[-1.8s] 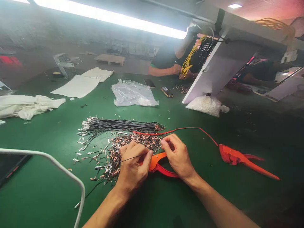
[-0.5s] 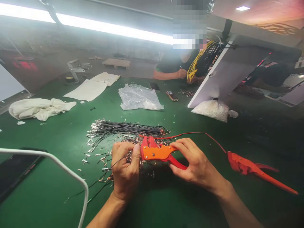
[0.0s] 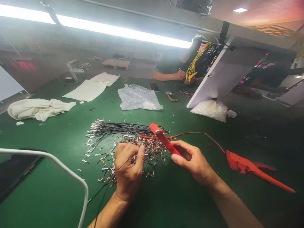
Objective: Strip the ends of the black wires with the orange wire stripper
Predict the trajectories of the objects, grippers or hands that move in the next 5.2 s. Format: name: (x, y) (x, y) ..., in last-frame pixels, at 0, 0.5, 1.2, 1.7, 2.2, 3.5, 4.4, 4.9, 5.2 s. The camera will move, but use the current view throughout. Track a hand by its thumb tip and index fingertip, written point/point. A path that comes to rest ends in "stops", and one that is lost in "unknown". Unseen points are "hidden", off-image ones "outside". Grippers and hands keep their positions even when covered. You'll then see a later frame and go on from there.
orange and red wire stripper: (165, 141) (171, 140) (171, 142) (176, 142) (173, 154) (176, 144) (164, 157) (163, 159) (163, 155)
black wire with metal terminal: (121, 167) (124, 167) (132, 173) (124, 166) (110, 157) (121, 175) (127, 178) (128, 178) (129, 177)
left hand: (142, 148)/(144, 158) (144, 149)/(146, 161) (155, 155)/(155, 169) (142, 149)/(145, 158) (132, 142)/(137, 155) (142, 154)/(142, 173) (148, 155)/(148, 175) stops
right hand: (171, 156)/(168, 148) (178, 157)/(169, 150) (179, 163)/(163, 151) (183, 168)/(167, 151) (181, 181)/(166, 168) (175, 169)/(166, 159) (163, 176)/(162, 180) (158, 178)/(162, 185) (156, 171)/(164, 182)

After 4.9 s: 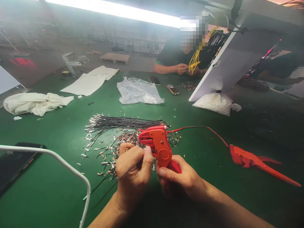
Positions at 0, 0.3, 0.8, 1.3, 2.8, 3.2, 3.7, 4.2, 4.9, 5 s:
orange and red wire stripper: (163, 153) (163, 149) (160, 149) (177, 135) (169, 154) (168, 155) (172, 150) (170, 149) (190, 131) (188, 132)
black wire with metal terminal: (126, 172) (128, 171) (124, 161) (134, 153) (107, 142) (109, 142) (112, 144) (114, 140) (138, 149) (143, 151)
left hand: (147, 150)/(146, 169) (148, 149)/(146, 170) (144, 145)/(145, 163) (154, 146)/(149, 167) (131, 128)/(131, 144) (134, 129)/(133, 144) (136, 132)/(136, 148) (136, 131)/(138, 146) (154, 144)/(152, 159) (159, 148)/(157, 163)
right hand: (158, 173)/(162, 179) (156, 165)/(164, 176) (159, 165)/(161, 174) (170, 156)/(165, 150) (170, 186)/(161, 177) (170, 187)/(161, 178) (166, 175)/(169, 180) (164, 168)/(170, 176) (175, 149)/(174, 143) (174, 150)/(174, 144)

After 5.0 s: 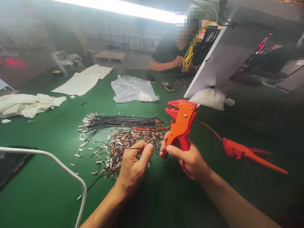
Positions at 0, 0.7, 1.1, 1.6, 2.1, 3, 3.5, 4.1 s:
orange and red wire stripper: (181, 127) (172, 134) (167, 132) (175, 124) (155, 138) (154, 140) (158, 134) (169, 132)
black wire with metal terminal: (136, 149) (138, 154) (144, 169) (128, 205) (132, 183) (134, 180) (131, 181) (137, 165)
left hand: (152, 145)/(151, 160) (155, 150)/(154, 163) (161, 153)/(158, 168) (160, 157)/(160, 175) (159, 156)/(158, 171) (159, 158)/(158, 171) (152, 155)/(155, 168) (155, 153)/(158, 163)
right hand: (166, 146)/(167, 140) (165, 151)/(164, 148) (168, 147)/(163, 141) (171, 139)/(167, 134) (164, 148)/(159, 139) (164, 150)/(159, 139) (167, 144)/(163, 135) (161, 151)/(160, 146)

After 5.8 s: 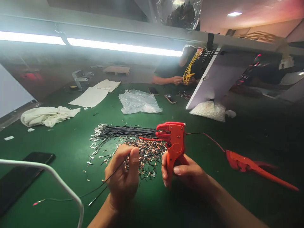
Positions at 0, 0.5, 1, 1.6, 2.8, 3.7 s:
orange and red wire stripper: (176, 147) (173, 148) (172, 141) (174, 140) (165, 156) (163, 153)
black wire with metal terminal: (110, 176) (120, 178) (126, 175) (132, 172) (115, 168) (121, 172)
left hand: (134, 153)/(138, 154) (145, 157)/(147, 169) (172, 176)/(176, 185) (146, 157)/(153, 167) (146, 153)/(152, 176) (148, 154)/(150, 174)
right hand: (176, 172)/(164, 164) (173, 174)/(162, 166) (175, 172)/(163, 150) (175, 175)/(162, 150) (163, 183)/(154, 175) (162, 161)/(160, 174)

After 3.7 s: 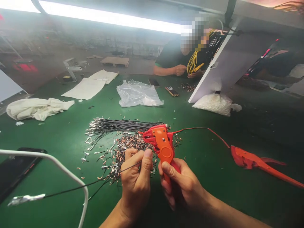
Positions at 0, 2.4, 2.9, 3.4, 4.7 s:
orange and red wire stripper: (165, 151) (162, 157) stops
black wire with metal terminal: (116, 173) (126, 168) (125, 168) (130, 187) (133, 174)
left hand: (147, 153)/(149, 174) (148, 151)/(149, 171) (147, 150)/(147, 172) (150, 151)/(149, 169) (156, 152)/(155, 164)

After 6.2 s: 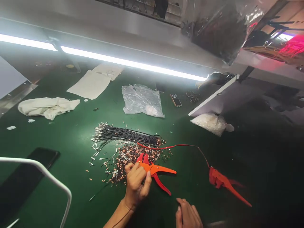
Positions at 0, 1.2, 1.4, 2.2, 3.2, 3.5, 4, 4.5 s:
orange and red wire stripper: (153, 170) (154, 175) (160, 198) (160, 227) outside outside outside hidden
black wire with metal terminal: (131, 209) outside outside hidden hidden hidden hidden hidden
left hand: (147, 173)/(145, 185) outside outside outside unknown
right hand: (180, 207)/(175, 200) (164, 194)/(159, 175) (169, 221)/(163, 194) outside unknown

